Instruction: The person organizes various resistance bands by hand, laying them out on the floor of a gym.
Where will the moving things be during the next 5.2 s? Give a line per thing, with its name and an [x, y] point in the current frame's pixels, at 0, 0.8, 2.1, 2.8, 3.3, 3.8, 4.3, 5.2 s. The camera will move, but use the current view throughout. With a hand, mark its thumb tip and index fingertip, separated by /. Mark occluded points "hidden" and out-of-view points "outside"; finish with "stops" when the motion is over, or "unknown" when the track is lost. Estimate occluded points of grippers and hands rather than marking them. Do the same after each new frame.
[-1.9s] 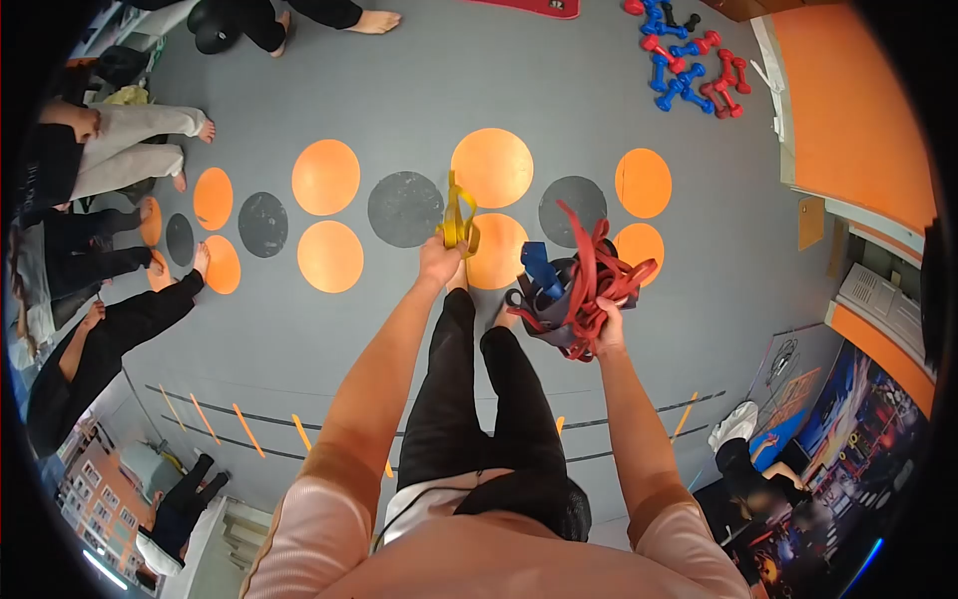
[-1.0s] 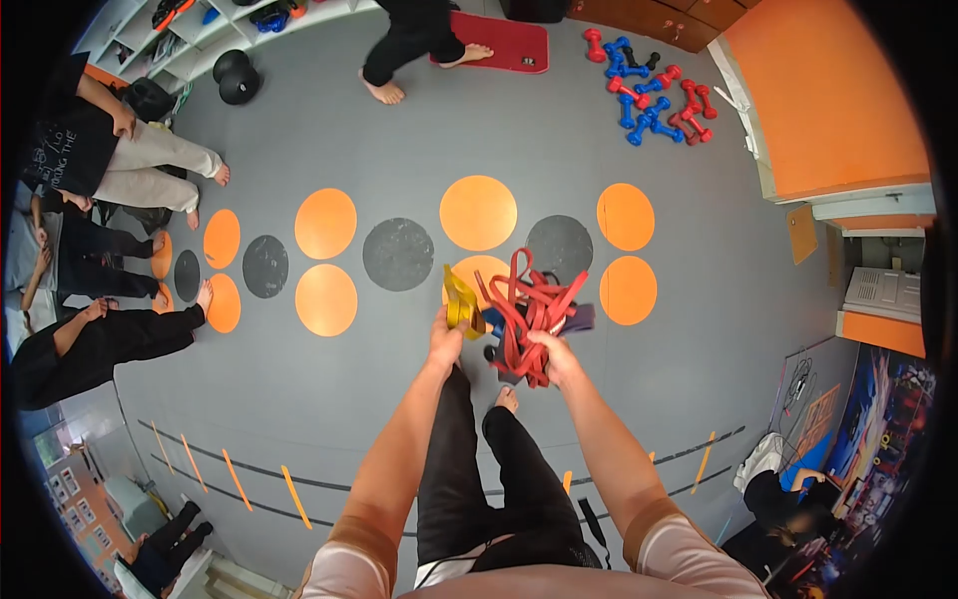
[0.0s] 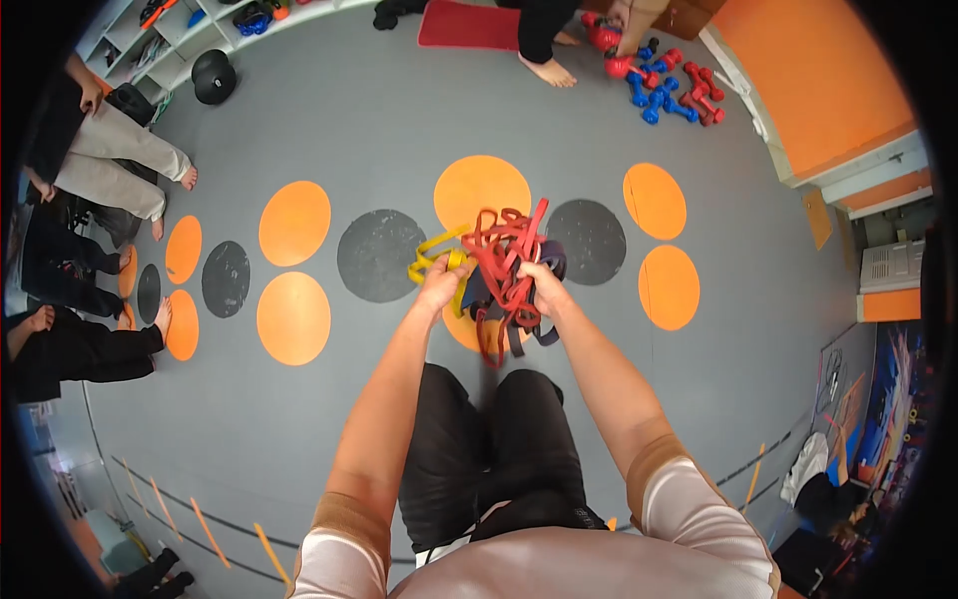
red resistance band: [506, 255] [506, 246] [530, 211] [560, 275] [570, 299] [584, 342] [679, 438] [604, 371]
yellow resistance band: [439, 258] [438, 273] [441, 262] [458, 263] [470, 264] stops
left hand: [467, 265]/[467, 256] [445, 284]/[441, 283] [512, 280]/[499, 259] unknown
right hand: [519, 274]/[511, 266] [536, 265]/[537, 267] [535, 204]/[514, 202] unknown

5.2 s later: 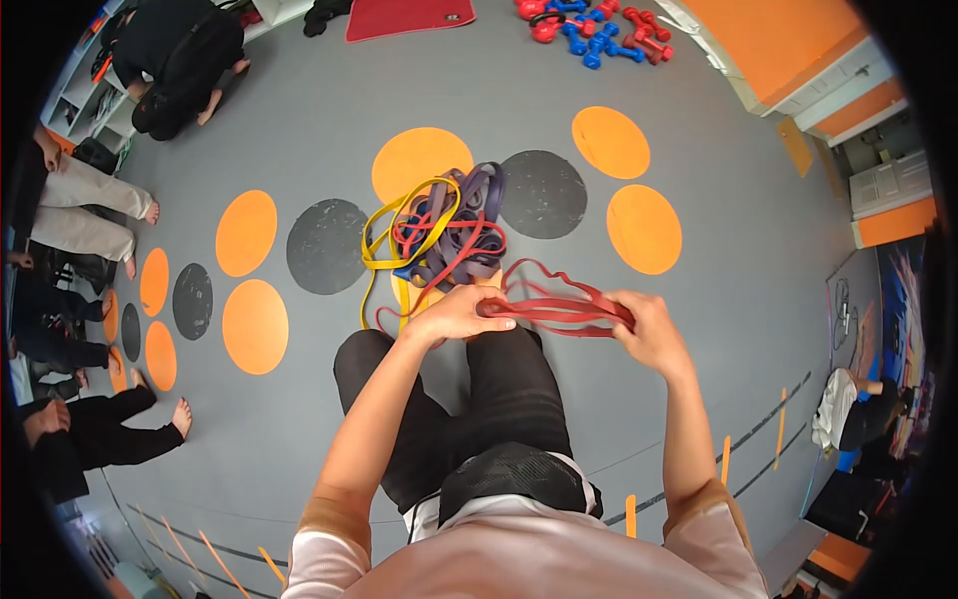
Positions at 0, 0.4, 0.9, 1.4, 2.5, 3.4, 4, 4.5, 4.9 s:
tangled bundle of resistance bands: [442, 235] [442, 230] [384, 256] [331, 365] [324, 307] stops
red resistance band: [557, 310] [607, 360] [599, 342] [560, 323] [515, 237] [464, 214] [541, 135] [506, 210] [473, 183]
yellow resistance band: [404, 232] [404, 232] [353, 243] [350, 268] [346, 249] stops
red resistance band: [457, 243] [440, 235] [380, 254] [337, 402] [331, 272] [360, 285] stops
left hand: [505, 320]/[499, 305] [463, 265]/[475, 238] [380, 296]/[363, 281] [365, 433]/[353, 432] [367, 272]/[350, 252] [434, 196]/[425, 177] [390, 253]/[393, 250] [275, 235]/[278, 258] [269, 149]/[262, 148]
right hand: [624, 323]/[610, 301] [638, 397]/[631, 385] [621, 354]/[617, 338] [590, 332]/[583, 316] [540, 243]/[531, 228] [471, 195]/[468, 201] [812, 18]/outside [865, 217]/[863, 202] [746, 221]/[742, 211]

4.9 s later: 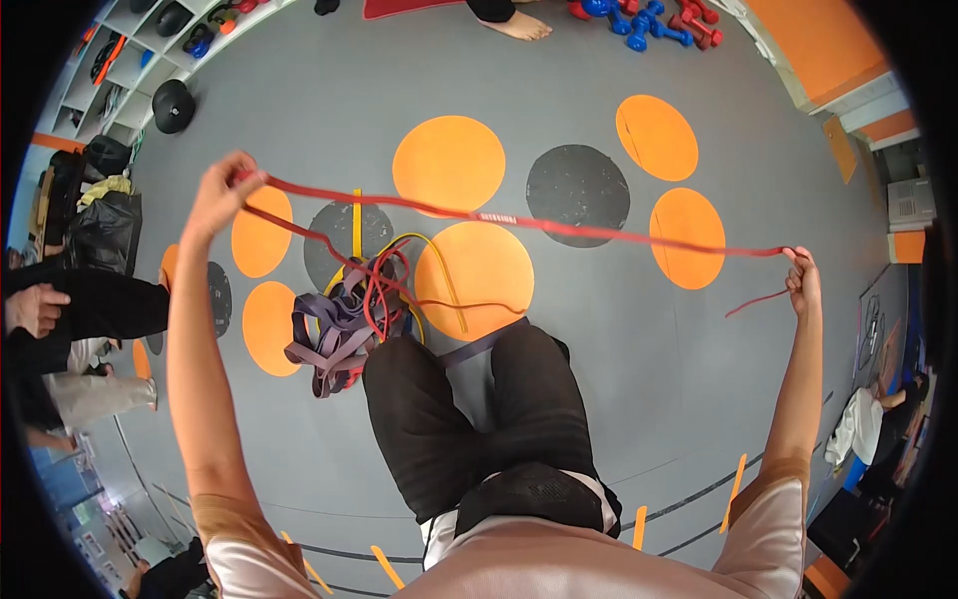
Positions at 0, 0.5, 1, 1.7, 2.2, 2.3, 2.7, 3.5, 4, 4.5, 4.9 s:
tangled bundle of resistance bands: [347, 319] [347, 319] [347, 319] [347, 319] [347, 319] [347, 319] [347, 319] [347, 319] [347, 319] [358, 323] [373, 311]
red resistance band: [501, 219] [538, 183] [525, 223] [472, 201] [467, 217] [473, 221] [480, 222] [452, 283] [423, 240] [441, 256] [414, 241]
left hand: [259, 179]/[250, 179] [399, 127]/[394, 124] [413, 251]/[399, 252] [317, 199]/[325, 199] [407, 222]/[411, 220] [449, 231]/[449, 221] [462, 243]/[455, 236] [395, 278]/[393, 276] [470, 284]/[471, 280] [336, 353]/[310, 348] [373, 342]/[359, 328]
right hand: [799, 259]/[797, 246] [753, 282]/[752, 287] [757, 345]/[755, 357] [663, 346]/[662, 354] [714, 364]/[709, 370] [743, 384]/[741, 390] [735, 380]/[738, 382] [679, 388]/[679, 387] [459, 280]/[452, 278] [463, 273]/[462, 261] [376, 326]/[386, 329]

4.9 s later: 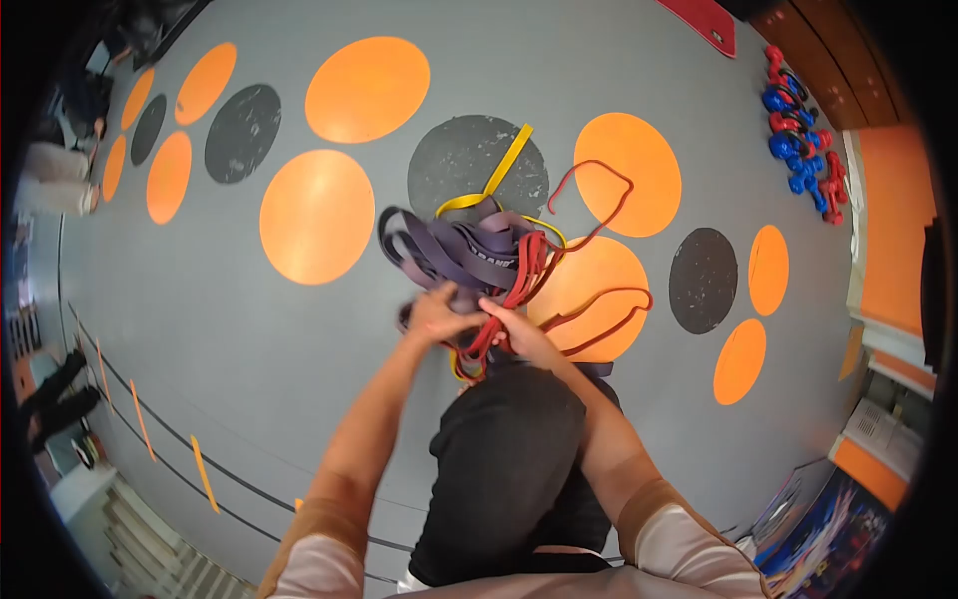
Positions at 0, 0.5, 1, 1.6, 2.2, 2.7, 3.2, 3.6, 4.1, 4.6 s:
tangled bundle of resistance bands: [472, 270] [634, 393] outside outside outside outside outside outside outside outside
red resistance band: [596, 240] hidden hidden hidden hidden hidden outside outside outside outside
yellow resistance band: [486, 195] hidden hidden hidden hidden outside outside outside outside outside
red resistance band: [521, 285] [662, 451] outside hidden outside outside outside outside outside outside
left hand: [480, 319]/[453, 284] [646, 500]/[640, 421] unknown
right hand: [492, 302]/[490, 305] [647, 470]/[625, 462] unknown

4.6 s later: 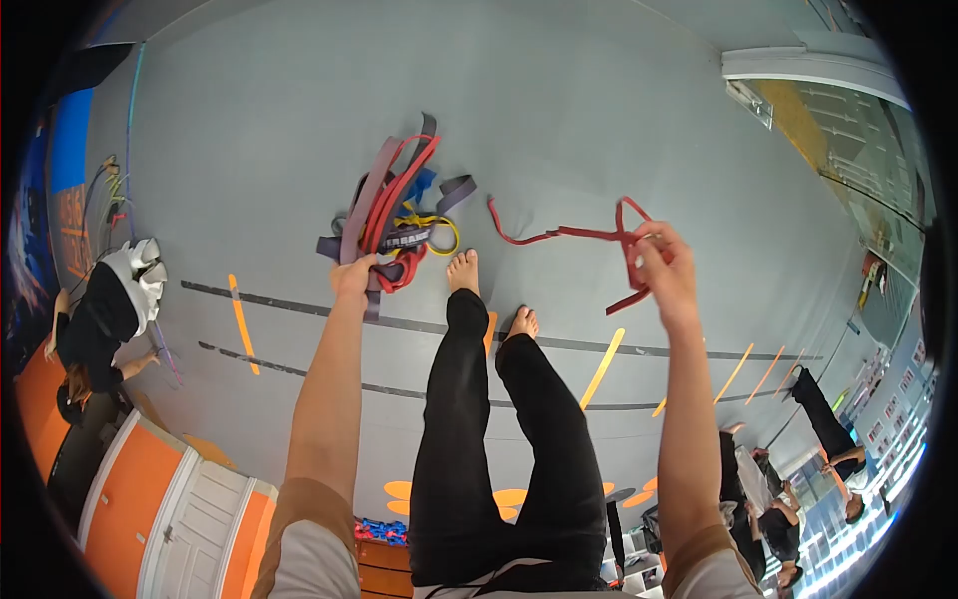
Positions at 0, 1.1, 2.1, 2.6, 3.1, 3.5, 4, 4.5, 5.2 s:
tangled bundle of resistance bands: [389, 217] [418, 184] [404, 198] stops
red resistance band: [599, 235] [548, 172] [609, 157] [546, 179] [556, 188] [520, 93] [534, 66] [510, 65] [481, 72]
red resistance band: [392, 210] [459, 179] [441, 194] stops
left hand: [376, 260]/[362, 256] [433, 216]/[399, 196] [462, 144]/[460, 137] [347, 152]/[347, 147] [279, 118]/[278, 118] [217, 75]/[217, 77] [293, 104]/[292, 105] [323, 142]/[321, 148] [364, 179]/[346, 173]
right hand: [639, 248]/[633, 238] [586, 183]/[582, 173] [732, 303]/[717, 274] [723, 237]/[719, 237] [774, 205]/[768, 216] [793, 189]/[794, 188] [745, 178]/[748, 180] [645, 190]/[647, 189] [571, 242]/[569, 241]

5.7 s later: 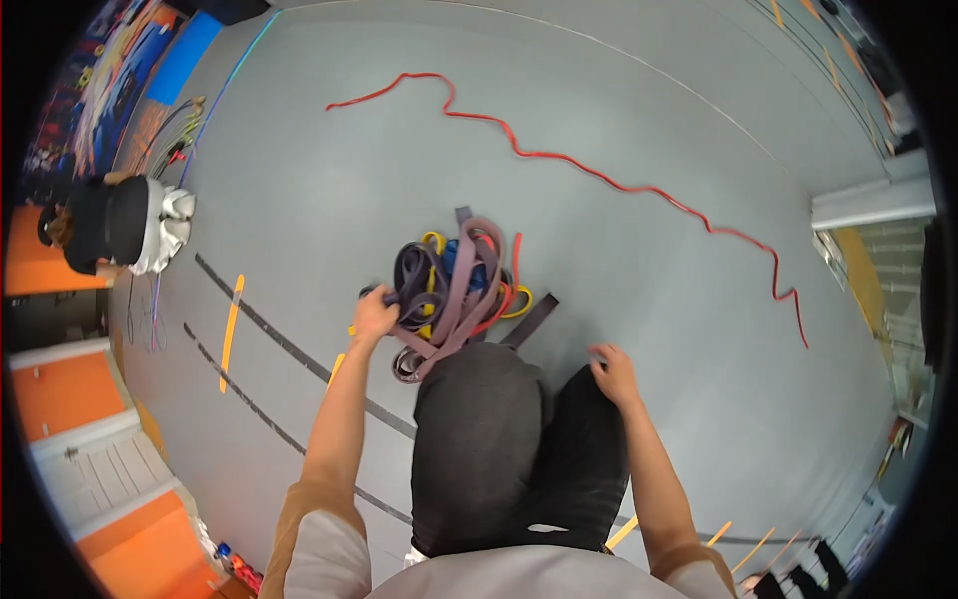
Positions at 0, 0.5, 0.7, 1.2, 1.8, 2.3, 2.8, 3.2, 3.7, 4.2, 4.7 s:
tangled bundle of resistance bands: [449, 288] [440, 301] [450, 295] [443, 298] [437, 304] [450, 294] [450, 290] [449, 287] [445, 280] [430, 308] [424, 333]
red resistance band: [501, 292] [501, 292] [501, 292] [513, 322] [487, 340] [493, 348] [495, 329] [496, 325] [489, 328] [462, 393] [465, 434]
left hand: [392, 309]/[388, 296] [330, 451]/[323, 444] [347, 396]/[330, 382] [491, 332]/[494, 312] [463, 363]/[456, 341] [437, 362]/[432, 317] [435, 353]/[436, 319] [432, 345]/[436, 313] [423, 340]/[424, 317] [402, 409]/[392, 376] [414, 444]/[413, 444]
right hand: [596, 360]/[595, 347] [542, 318]/[548, 309] [542, 321]/[546, 310] [537, 327]/[537, 319] [537, 329]/[540, 326] [559, 337]/[562, 335] [558, 319]/[561, 322] [559, 319]/[561, 323] [559, 328]/[562, 332] [545, 386]/[550, 384] [601, 419]/[602, 430]

